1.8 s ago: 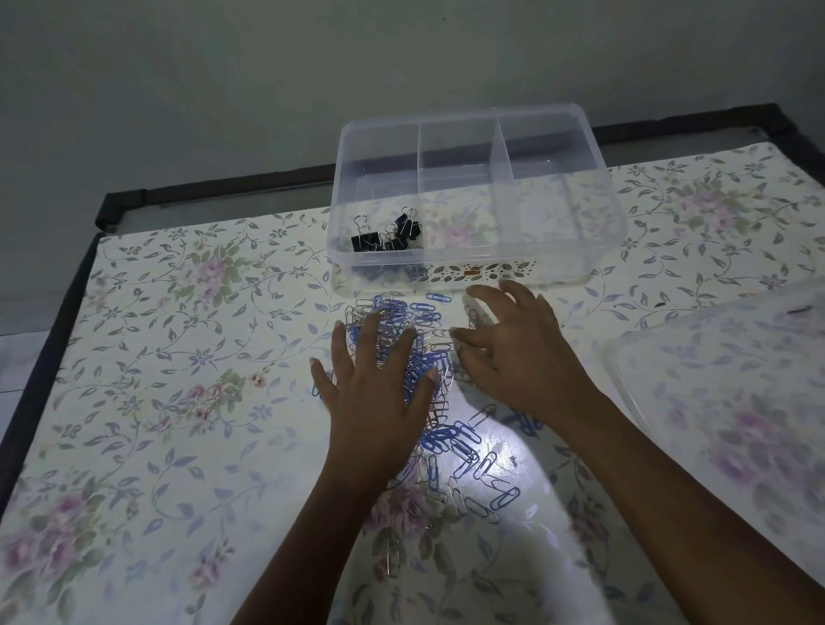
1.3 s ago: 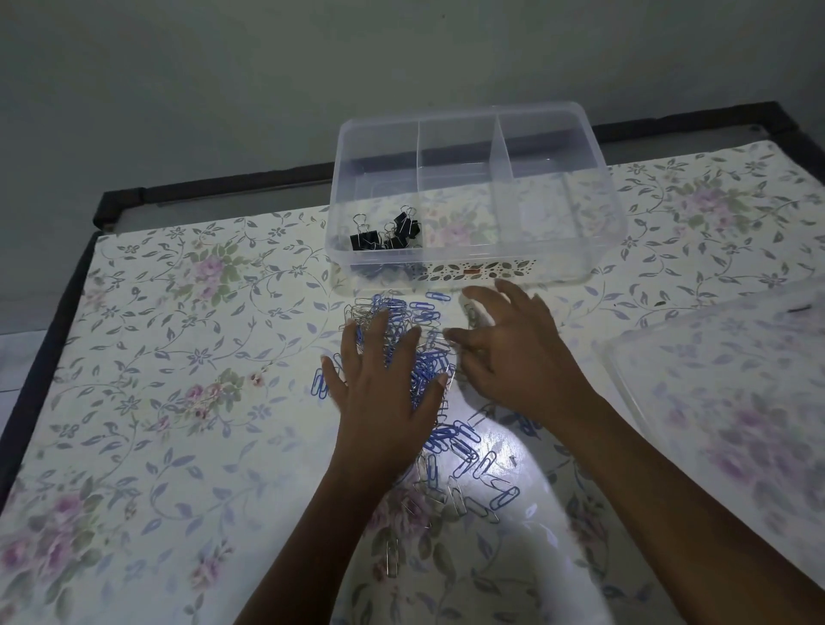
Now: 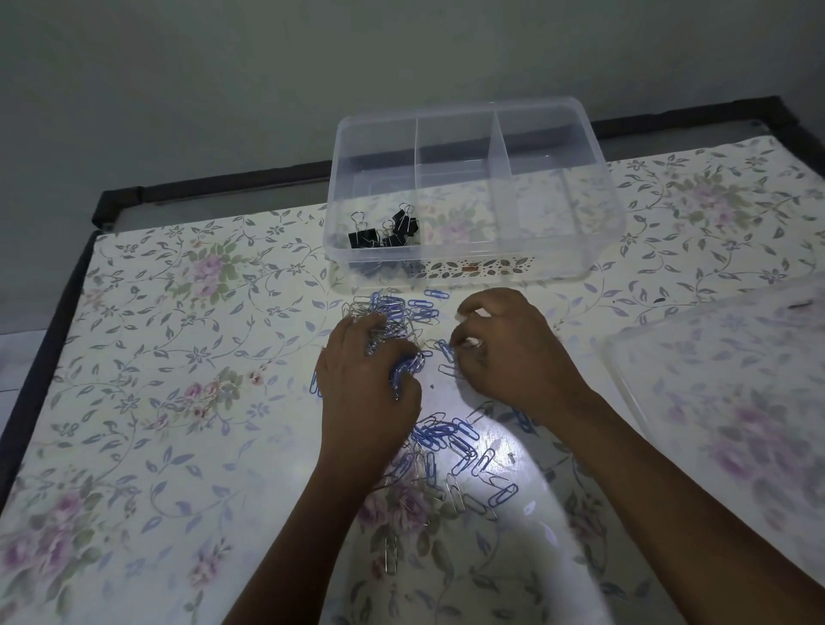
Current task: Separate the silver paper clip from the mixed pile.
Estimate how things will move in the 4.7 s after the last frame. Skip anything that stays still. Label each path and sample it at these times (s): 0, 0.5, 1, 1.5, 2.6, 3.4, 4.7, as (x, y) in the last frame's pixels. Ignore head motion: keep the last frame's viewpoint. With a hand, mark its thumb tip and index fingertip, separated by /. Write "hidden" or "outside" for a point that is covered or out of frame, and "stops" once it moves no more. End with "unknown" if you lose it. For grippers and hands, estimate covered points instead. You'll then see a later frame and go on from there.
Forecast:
left hand: (405, 375)/(409, 350) (428, 361)/(417, 322) (421, 358)/(424, 338) (417, 354)/(414, 339) (406, 357)/(404, 334) (390, 356)/(387, 336) (431, 365)/(427, 357)
right hand: (464, 355)/(452, 350) (456, 344)/(434, 324) (463, 343)/(445, 323) (512, 345)/(468, 315) (428, 360)/(444, 320) (463, 348)/(448, 353) (491, 343)/(478, 334)

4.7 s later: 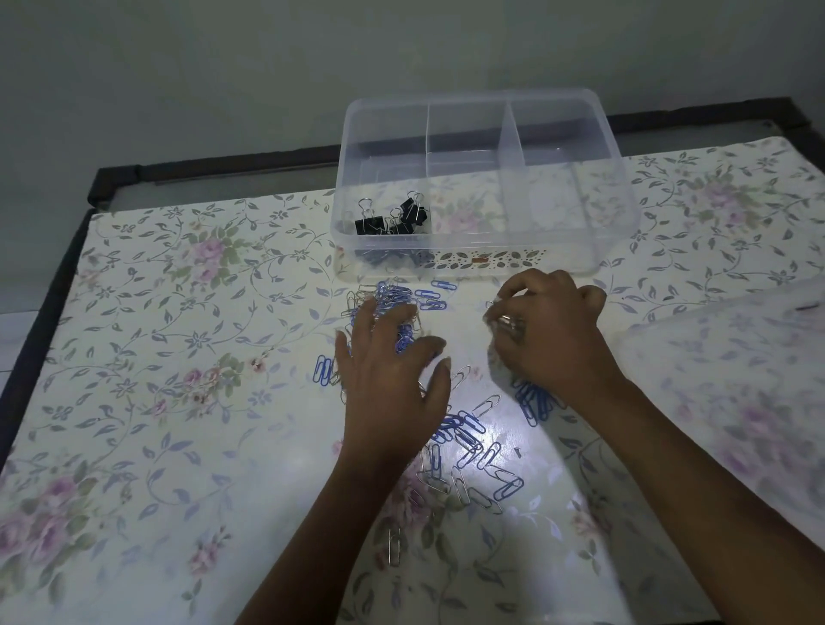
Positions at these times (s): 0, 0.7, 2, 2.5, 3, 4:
left hand: (438, 357)/(434, 348) (432, 357)/(415, 310) (435, 358)/(424, 323) (453, 366)/(434, 327) (434, 364)/(425, 324) (429, 360)/(424, 332)
right hand: (500, 336)/(486, 327) (447, 335)/(432, 311) (491, 355)/(474, 369) (500, 374)/(493, 394) (491, 370)/(470, 369) (464, 417)/(450, 308)

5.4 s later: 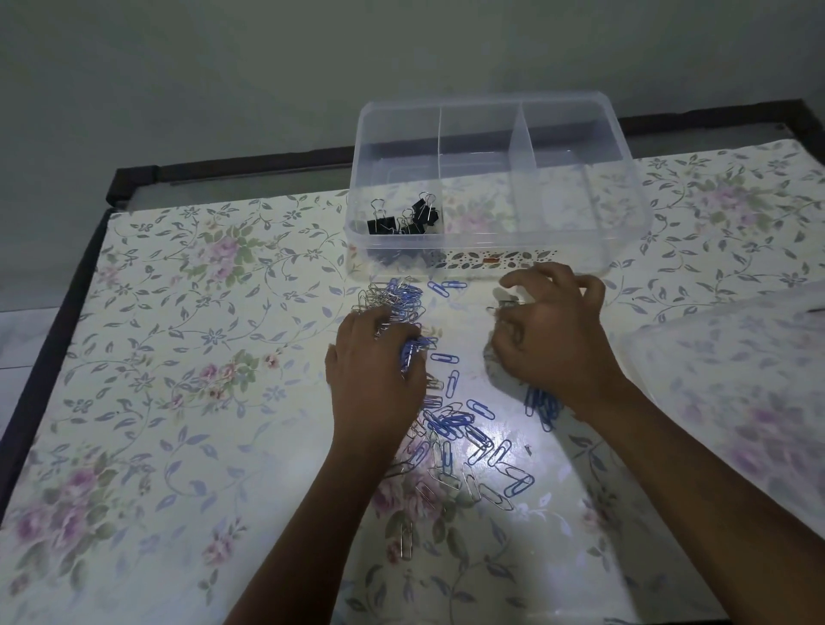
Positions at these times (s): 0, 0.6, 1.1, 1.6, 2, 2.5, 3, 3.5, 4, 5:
blue paper clip: (445, 358) (445, 358) (445, 358) (445, 358) (445, 358) (445, 358) (477, 383) hidden hidden hidden
left hand: (415, 352)/(413, 337) (413, 358)/(412, 333) (421, 350)/(427, 325) (441, 409)/(448, 379) (453, 404)/(451, 376) (448, 412)/(469, 379) (411, 393)/(417, 378) (513, 424)/(509, 389) (512, 422)/(511, 379) (409, 368)/(394, 341)
right hand: (506, 320)/(506, 333) (446, 323)/(432, 305) (480, 388)/(442, 376) (518, 386)/(491, 378) (480, 386)/(482, 356) (513, 378)/(488, 382) (513, 397)/(476, 404) (543, 371)/(508, 375) (558, 360)/(519, 368) (474, 381)/(433, 358)

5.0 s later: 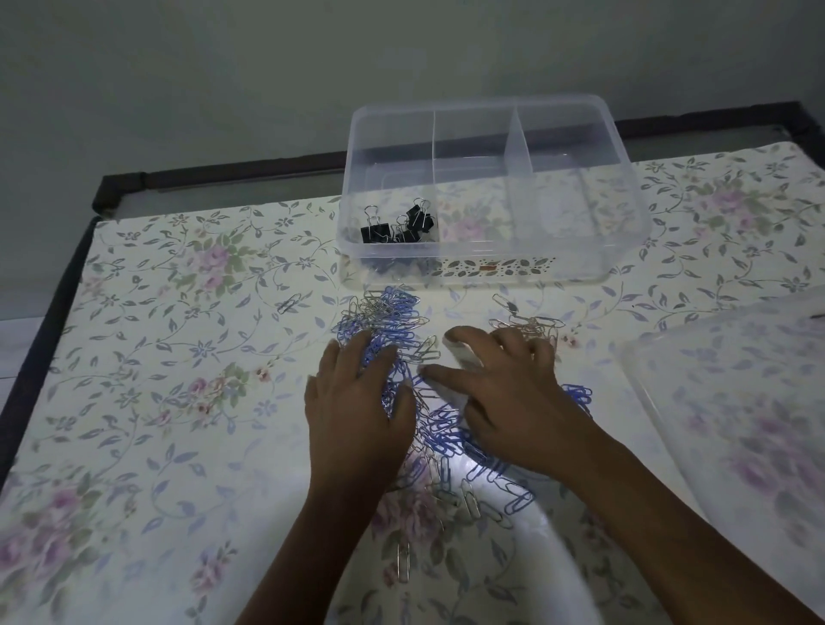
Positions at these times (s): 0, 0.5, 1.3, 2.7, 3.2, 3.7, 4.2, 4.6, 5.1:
blue paper clip: hidden hidden hidden hidden hidden (473, 390) (473, 390) (473, 390) (511, 394)
left hand: (405, 381)/(389, 352) (434, 413)/(384, 337) (372, 381)/(391, 365) (431, 409)/(408, 374) (427, 407)/(407, 354) (424, 386)/(406, 333) (427, 406)/(421, 374) (446, 405)/(424, 358) (432, 408)/(433, 393)
right hand: (472, 394)/(430, 369) (440, 417)/(429, 375) (436, 375)/(415, 360) (453, 384)/(419, 373) (472, 398)/(427, 380) (483, 378)/(449, 373) (482, 383)/(447, 365) (490, 371)/(468, 372) (529, 381)/(492, 370)

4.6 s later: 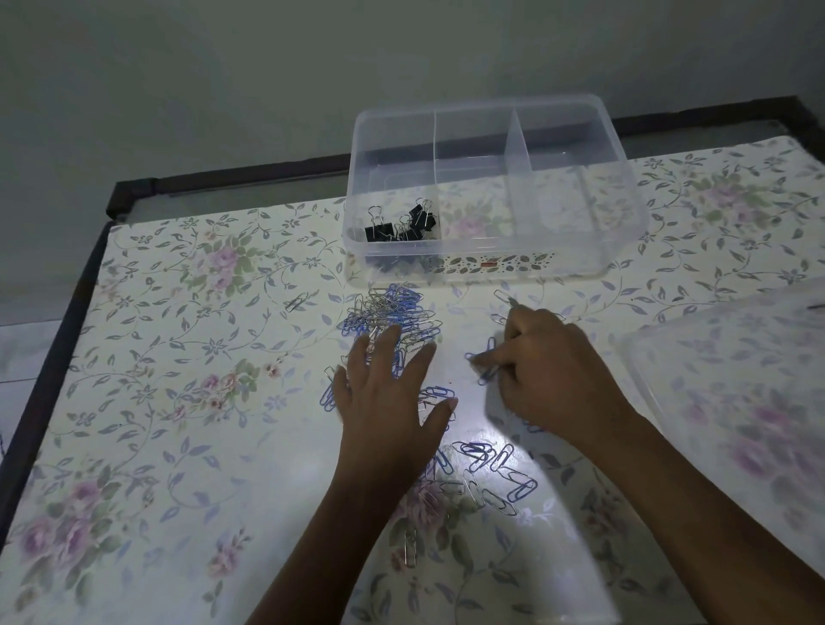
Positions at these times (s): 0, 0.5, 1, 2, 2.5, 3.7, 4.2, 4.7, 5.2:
blue paper clip: (487, 375) (511, 383) hidden hidden hidden hidden hidden hidden hidden
blue paper clip: hidden hidden hidden hidden hidden (485, 432) (485, 432) (485, 432) (515, 417)
left hand: (449, 397)/(427, 352) (436, 400)/(437, 386) (425, 397)/(420, 388) (466, 414)/(424, 361) (447, 387)/(432, 357) (464, 415)/(442, 354) (473, 406)/(461, 385) (469, 426)/(472, 402) (533, 462)/(472, 378)
right hand: (492, 364)/(470, 365) (531, 373)/(495, 363) (518, 395)/(470, 378) (532, 395)/(510, 407) (507, 414)/(491, 376) (463, 451)/(488, 425) (500, 438)/(490, 421) (519, 411)/(512, 415) (495, 414)/(520, 402)

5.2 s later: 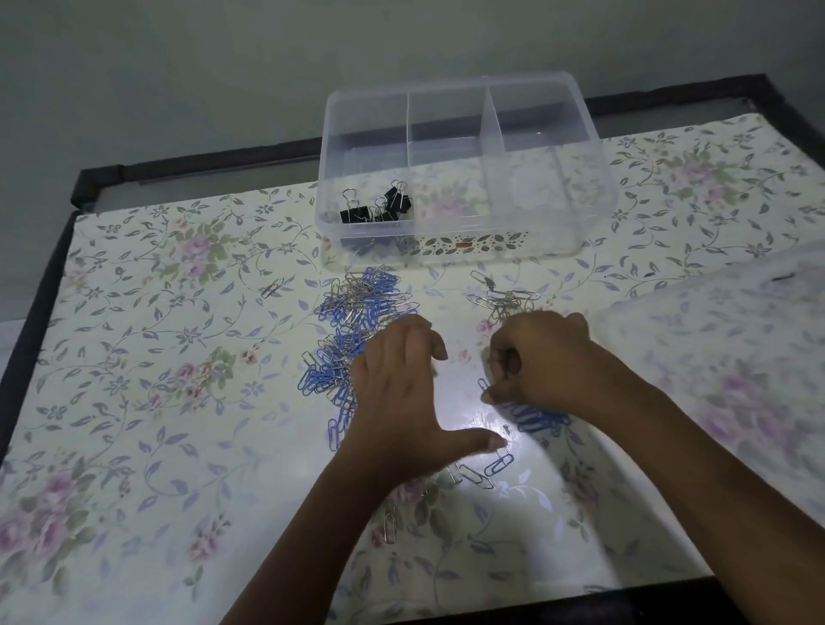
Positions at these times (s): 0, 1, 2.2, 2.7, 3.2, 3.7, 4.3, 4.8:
silver paper clip: hidden hidden hidden hidden (439, 371) (445, 355) stops
silver paper clip: (470, 474) (470, 474) (470, 474) (470, 474) (470, 474) (470, 474) (470, 418) (490, 349)
left hand: (506, 435)/(447, 357) (473, 415)/(426, 317) (427, 403)/(417, 377) (404, 382)/(407, 374) (412, 382)/(404, 366) (405, 367)/(405, 355) (443, 469)/(443, 329) (473, 364)/(429, 297)
right hand: (471, 392)/(495, 379) (504, 444)/(518, 403) (432, 434)/(448, 406) (471, 332)/(492, 333) (429, 380)/(466, 369) (448, 431)/(475, 403) (443, 405)/(481, 379) (482, 305)/(508, 322)

